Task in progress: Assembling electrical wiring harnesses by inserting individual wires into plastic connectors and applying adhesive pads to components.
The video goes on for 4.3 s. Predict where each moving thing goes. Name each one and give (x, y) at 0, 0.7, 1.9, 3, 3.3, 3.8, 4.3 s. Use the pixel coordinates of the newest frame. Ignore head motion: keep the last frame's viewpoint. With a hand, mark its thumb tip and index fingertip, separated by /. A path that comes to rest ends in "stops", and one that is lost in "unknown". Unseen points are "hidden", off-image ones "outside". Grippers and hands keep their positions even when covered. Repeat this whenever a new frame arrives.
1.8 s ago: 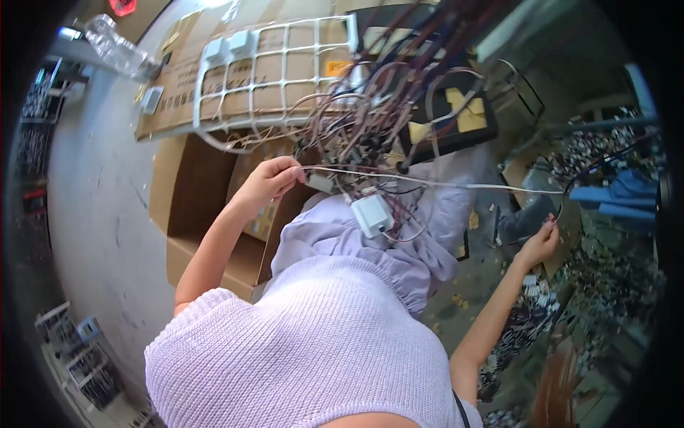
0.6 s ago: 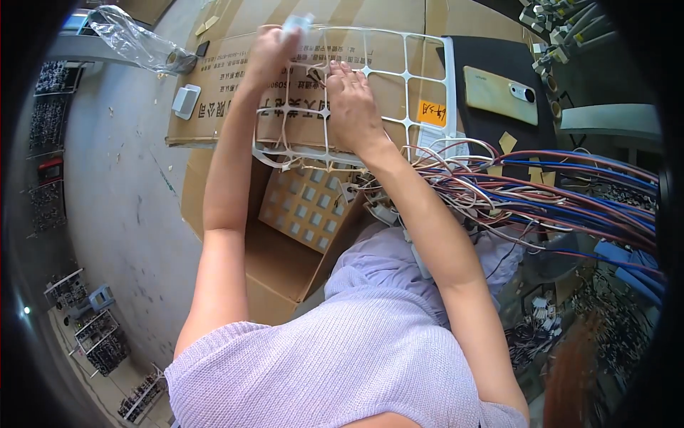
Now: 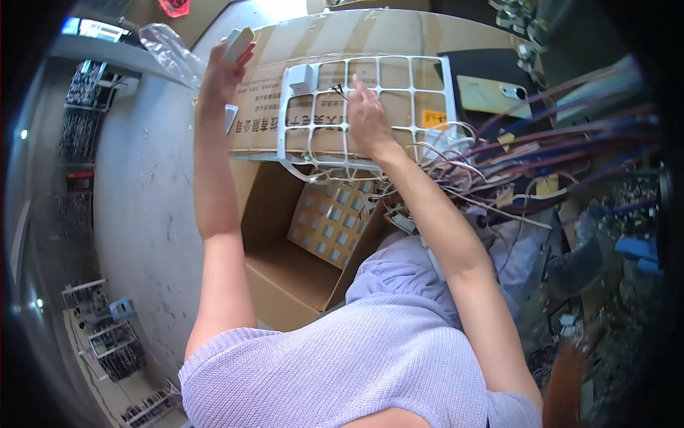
white square plastic housing: (237, 45) (519, 279) (544, 249) (537, 249) (546, 255) (543, 260) (539, 296)
wire harness with black grommet: (449, 190) (591, 254) (593, 269) (588, 256) (593, 258) (586, 231) (576, 239)
left hand: (226, 43)/(243, 38) (504, 302)/(521, 252) (553, 237)/(550, 241) (546, 259)/(542, 250) (541, 271)/(550, 247) (536, 268)/(535, 264) (546, 275)/(546, 269)
right hand: (352, 104)/(352, 92) (536, 276)/(544, 262) (555, 275)/(565, 271) (546, 277)/(551, 273) (548, 281)/(557, 280) (538, 284)/(558, 263) (556, 279)/(553, 282)

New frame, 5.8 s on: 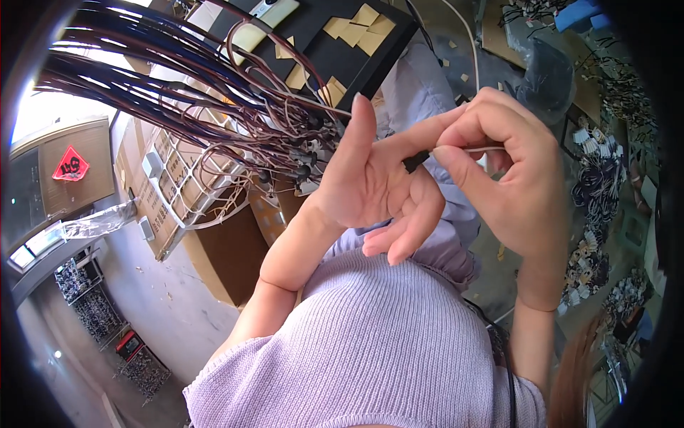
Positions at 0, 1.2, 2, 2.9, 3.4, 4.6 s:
wire harness with black grommet: (470, 150) (454, 160) (423, 115) (412, 68) (390, 56) (417, 85)
black adhesive foam pad: hidden hidden hidden (370, 19) (354, 23) (429, 101)
left hand: (342, 89)/(475, 114) (392, 157)/(461, 150) (407, 119)/(404, 113) (370, 58)/(368, 49) (372, 56)/(370, 44) (405, 88)/(399, 84)
right hand: (452, 151)/(465, 152) (500, 162)/(498, 148) (384, 62)/(379, 51) (359, 7)/(364, 5) outside (439, 80)/(439, 77)

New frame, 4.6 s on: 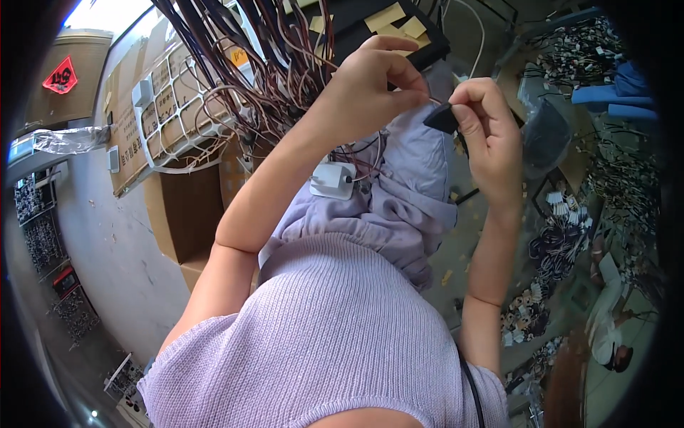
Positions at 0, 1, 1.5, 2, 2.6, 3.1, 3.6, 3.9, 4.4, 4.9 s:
white square plastic housing: hidden hidden hidden (463, 115) (463, 139) (393, 169) (336, 204) (365, 258) (360, 269) (394, 146)
wire harness with black grommet: (434, 101) (414, 109) (409, 102) (450, 141) (399, 170) (382, 192) (417, 169) (447, 182) (442, 184) (427, 87)
black adhesive foam pad: (441, 119) (445, 112) (441, 113) (432, 129) (421, 182) (319, 226) hidden hidden hidden hidden
left hand: (423, 99)/(418, 94) (430, 117)/(437, 99) (423, 122)/(428, 99) (412, 129)/(425, 118) (405, 145)/(411, 144) (399, 174)/(416, 154) (354, 215)/(368, 201) (373, 273)/(390, 252) (373, 276)/(384, 262) (387, 135)/(402, 114)
right hand: (457, 104)/(459, 102) (444, 120)/(455, 104) (433, 129)/(453, 98) (432, 133)/(439, 129) (428, 194)/(427, 181) (407, 181)/(393, 146) (477, 162)/(478, 150) (400, 256)/(403, 242) (402, 253)/(412, 248) (374, 212)/(379, 197)

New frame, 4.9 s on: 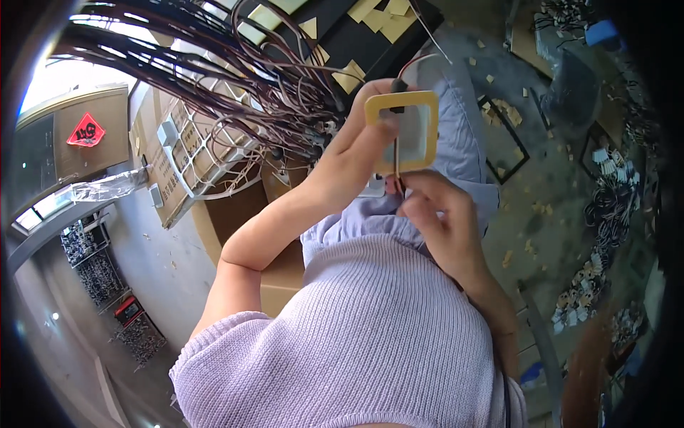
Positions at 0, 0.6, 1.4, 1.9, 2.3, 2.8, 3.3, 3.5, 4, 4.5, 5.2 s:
white square plastic housing: (402, 131) (422, 135) (376, 222) (395, 221) (410, 174) (410, 191) (405, 172) (355, 223) (178, 362) (220, 242) hidden
wire harness with black grommet: (419, 60) (432, 76) (444, 151) (446, 183) (437, 88) (418, 92) (407, 84) (422, 106) (204, 250) (198, 129) (156, 133)
thin adhesive backing strip: hidden hidden (533, 62) (464, 68) hidden hidden hidden hidden hidden hidden hidden
small backing paper scrap: hidden hidden hidden hidden hidden hidden (507, 263) (566, 173) hidden hidden hidden
left hand: (391, 121)/(405, 95) (427, 119)/(437, 109) (477, 181)/(502, 90) (412, 207)/(430, 174) (395, 117)/(425, 122) (408, 127)/(426, 121) (406, 122)/(423, 111) (358, 143)/(388, 156) (152, 382)/(165, 385) (169, 263)/(164, 258) (406, 16)/outside
right hand: (397, 203)/(402, 186) (399, 208)/(398, 198) (602, 116)/(590, 86) (522, 101)/(536, 83) (430, 207)/(453, 192) (447, 195)/(454, 187) (491, 283)/(502, 256) (547, 185)/(556, 187) (494, 143)/(497, 147) (468, 47)/(486, 51) outside

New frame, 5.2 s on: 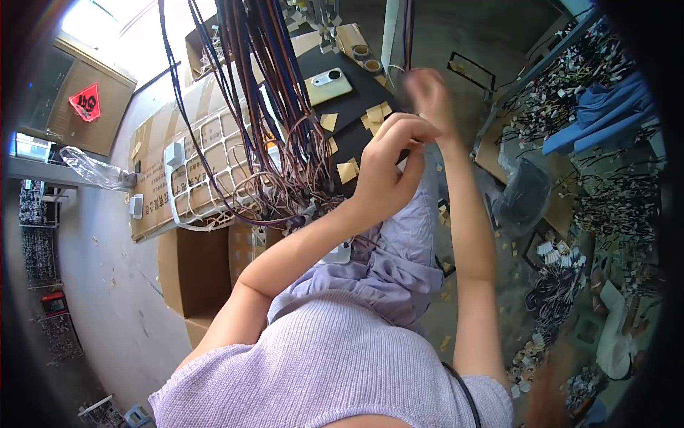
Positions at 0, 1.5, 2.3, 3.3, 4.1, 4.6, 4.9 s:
white square plastic housing: (174, 154) hidden (182, 148) (176, 224) (353, 222) (364, 216) (353, 200)
wire harness with black grommet: (398, 68) (348, 164) (377, 185) (332, 188) (408, 145) (389, 137) (389, 168)
left hand: (410, 142)/(428, 129) (299, 295)/(296, 288) (173, 149)/(172, 148) (144, 240)/(164, 191) (365, 245)/(356, 181) (363, 237)/(351, 160) (360, 226)/(332, 150)
right hand: (412, 81)/(414, 74) (315, 304)/(306, 284) (204, 176)/(204, 170) (222, 229)/(210, 222) (382, 203)/(384, 203) (372, 184)/(372, 182) (402, 178)/(397, 186)

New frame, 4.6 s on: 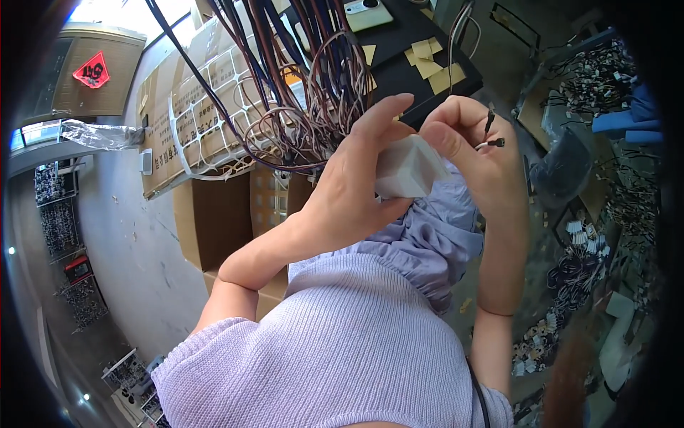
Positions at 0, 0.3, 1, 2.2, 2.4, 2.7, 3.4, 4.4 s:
white square plastic housing: (409, 168) (396, 147) (415, 138) (433, 136) (452, 163) (485, 232) (477, 230) (471, 223)
wire harness with black grommet: (451, 75) (448, 114) (501, 155) (491, 178) (495, 187) (501, 175) (498, 191) (489, 186)
thin adhesive backing strip: hidden (441, 137) (476, 136) (538, 156) (542, 169) (573, 176) (550, 199) (535, 196)
left hand: (406, 194)/(401, 98) (403, 181)/(375, 83) (445, 160)/(404, 97) (431, 126)/(434, 106) (461, 174)/(461, 127) (478, 263)/(512, 209) (474, 259)/(500, 207) (475, 251)/(491, 199)
right hand: (426, 132)/(425, 129) (465, 129)/(455, 137) (519, 177)/(563, 179) (546, 172)/(539, 152) (545, 178)/(539, 175) (575, 197)/(563, 196) (558, 201)/(563, 194) (550, 201)/(544, 190)

